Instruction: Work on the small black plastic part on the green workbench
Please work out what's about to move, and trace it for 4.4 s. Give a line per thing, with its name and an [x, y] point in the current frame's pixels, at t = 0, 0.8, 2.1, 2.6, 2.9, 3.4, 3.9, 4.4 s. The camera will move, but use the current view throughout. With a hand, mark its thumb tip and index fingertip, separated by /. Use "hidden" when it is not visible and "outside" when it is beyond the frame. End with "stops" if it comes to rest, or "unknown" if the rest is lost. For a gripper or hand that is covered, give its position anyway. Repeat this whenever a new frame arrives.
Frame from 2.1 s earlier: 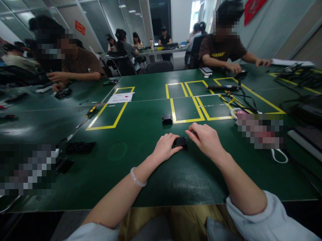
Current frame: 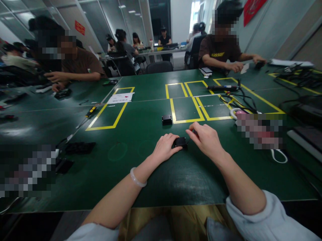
right hand: [189, 131]/[190, 133] [188, 131]/[190, 130] [190, 131]/[191, 132] [189, 131]/[191, 132] [190, 131]/[189, 131] [192, 131]/[189, 130] [189, 131]/[188, 126] [189, 131]/[189, 130]

